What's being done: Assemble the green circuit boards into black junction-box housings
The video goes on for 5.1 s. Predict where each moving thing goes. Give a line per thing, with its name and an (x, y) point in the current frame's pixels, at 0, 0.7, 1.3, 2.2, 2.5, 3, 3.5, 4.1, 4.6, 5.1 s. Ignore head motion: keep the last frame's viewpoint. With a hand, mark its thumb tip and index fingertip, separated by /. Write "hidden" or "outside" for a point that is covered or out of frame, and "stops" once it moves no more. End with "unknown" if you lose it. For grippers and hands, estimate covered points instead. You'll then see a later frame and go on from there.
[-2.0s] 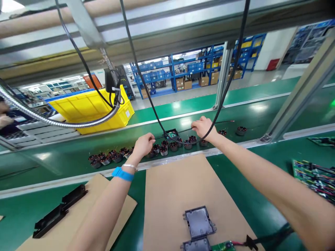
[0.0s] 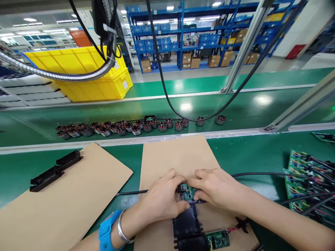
black junction-box housing: (188, 194) (185, 193) (187, 193) (193, 192) (196, 193) (196, 190) (196, 190) (197, 190) (197, 190) (197, 187)
green circuit board with cables: (187, 192) (186, 191) (188, 191) (195, 192) (198, 191) (197, 189) (196, 188) (197, 188) (197, 188) (197, 184)
left hand: (185, 206)/(186, 185) (175, 194)/(177, 195) (169, 192)/(177, 197) (182, 195)/(185, 195) (185, 206)/(200, 203) (184, 205)/(197, 203) (182, 205)/(195, 204) (179, 203)/(192, 204) (184, 207)/(195, 206) (190, 211)/(204, 193)
right hand: (196, 195)/(191, 187) (190, 194)/(194, 191) (190, 195)/(192, 192) (191, 199)/(193, 180) (201, 206)/(196, 189) (221, 188)/(214, 187) (211, 188)/(215, 198) (210, 188)/(211, 196) (212, 193)/(210, 194) (211, 188)/(208, 193)

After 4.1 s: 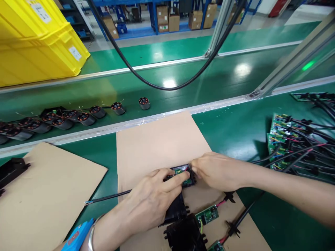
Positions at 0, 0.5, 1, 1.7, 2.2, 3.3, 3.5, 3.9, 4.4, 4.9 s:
black junction-box housing: (183, 176) (183, 177) (182, 176) (179, 168) (131, 105) stops
black junction-box housing: (176, 208) (176, 208) (176, 208) (176, 208) (176, 208) (163, 215) (166, 210) stops
green circuit board with cables: (183, 176) (182, 176) (182, 174) (179, 168) (131, 105) stops
green circuit board with cables: (207, 215) (207, 215) (207, 215) (207, 215) (207, 215) (167, 208) (168, 204) (167, 205) stops
left hand: (166, 193)/(180, 189) (170, 196)/(182, 191) (177, 201)/(191, 177) (130, 179)/(135, 182) (147, 119)/(146, 112) (158, 234)/(157, 196) (155, 226)/(160, 197) (153, 226)/(160, 198) (152, 228)/(158, 196) (146, 217)/(151, 225)
right hand: (197, 169)/(198, 177) (199, 173)/(197, 174) (198, 169)/(195, 175) (211, 146)/(209, 149) (191, 121)/(188, 121) (178, 207)/(172, 212) (176, 200)/(171, 206) (175, 202)/(172, 205) (167, 204)/(167, 209) (168, 202)/(171, 209)

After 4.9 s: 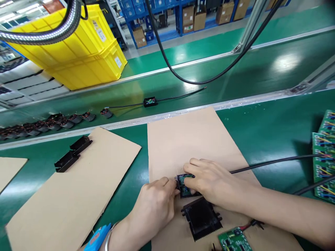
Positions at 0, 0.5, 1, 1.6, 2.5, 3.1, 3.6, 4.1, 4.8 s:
black junction-box housing: (187, 185) (184, 186) (182, 186) (189, 189) (194, 179) (193, 178) (192, 176) (194, 176) (194, 183)
green circuit board with cables: (186, 185) (183, 185) (185, 185) (189, 186) (193, 176) (192, 175) (191, 173) (192, 173) (194, 181)
left hand: (172, 188)/(174, 196) (171, 191)/(175, 190) (172, 189)/(179, 190) (178, 188)/(185, 184) (188, 197)/(203, 189) (190, 197)/(204, 190) (187, 199)/(202, 189) (184, 198)/(202, 184) (183, 198)/(199, 179)
right hand: (190, 181)/(193, 188) (193, 189)/(195, 193) (180, 201)/(188, 201) (187, 183)/(190, 182) (209, 187)/(204, 170) (213, 176)/(212, 187) (214, 179)/(209, 184) (211, 175)/(214, 184) (211, 174)/(206, 178)

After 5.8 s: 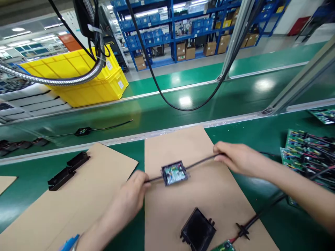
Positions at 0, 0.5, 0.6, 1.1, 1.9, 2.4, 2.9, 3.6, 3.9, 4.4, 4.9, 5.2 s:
black junction-box housing: (174, 174) (90, 130) stops
black junction-box housing: (198, 231) (198, 231) (198, 231) (195, 204) (205, 213) (199, 210) (196, 207) (196, 206) (196, 206) (196, 207) (200, 203) (200, 202)
green circuit board with cables: (174, 174) (90, 130) stops
green circuit board with cables: (224, 248) (224, 248) (224, 248) outside (202, 200) (196, 208) (193, 206) (195, 206) (195, 206) (196, 207) (200, 201) (199, 200)
left hand: (146, 180)/(147, 183) (158, 127)/(158, 123) (164, 146)/(165, 143) (182, 214)/(194, 190) (202, 202)/(195, 209) (204, 234)/(189, 201) (193, 221)/(193, 196) (182, 208)/(185, 215) (174, 218)/(182, 218) (177, 204)/(180, 213) (192, 228)/(201, 214) (189, 216)/(201, 210)
right hand: (218, 155)/(217, 156) (204, 123)/(200, 122) (203, 168)/(204, 170) outside/(225, 234) (213, 188)/(209, 193) (207, 205)/(199, 203) (203, 202)/(205, 205) (200, 200)/(202, 207) (200, 199)/(202, 207) (191, 200)/(191, 196) (205, 222)/(197, 196) (205, 213)/(195, 196)

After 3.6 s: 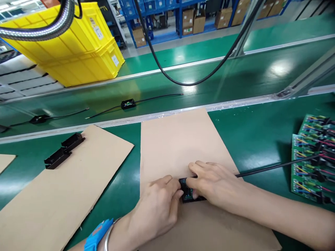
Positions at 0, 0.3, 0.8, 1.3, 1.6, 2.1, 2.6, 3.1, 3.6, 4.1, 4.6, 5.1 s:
black junction-box housing: (191, 190) (190, 190) (190, 190) (195, 187) (195, 187) (194, 184) (194, 186) (192, 180) (189, 180) (189, 177) (115, 111) (115, 111)
green circuit board with cables: (189, 190) (190, 190) (190, 191) (195, 186) (195, 185) (194, 183) (192, 183) (191, 179) (188, 177) (189, 177) (115, 111) (115, 111)
left hand: (175, 191)/(178, 198) (167, 200)/(176, 200) (172, 187)/(174, 195) (185, 210)/(195, 197) (183, 199)/(195, 193) (183, 208)/(193, 195) (184, 209)/(193, 200) (181, 204)/(194, 195) (183, 198)/(198, 186) (146, 181)/(150, 185) (144, 117)/(142, 111) outside
right hand: (195, 184)/(197, 191) (195, 183)/(196, 191) (187, 184)/(186, 180) (199, 204)/(192, 180) (199, 197)/(190, 180) (215, 182)/(215, 191) (210, 182)/(214, 190) (216, 183)/(209, 177) (213, 176)/(209, 182) (232, 157)/(227, 161) unknown

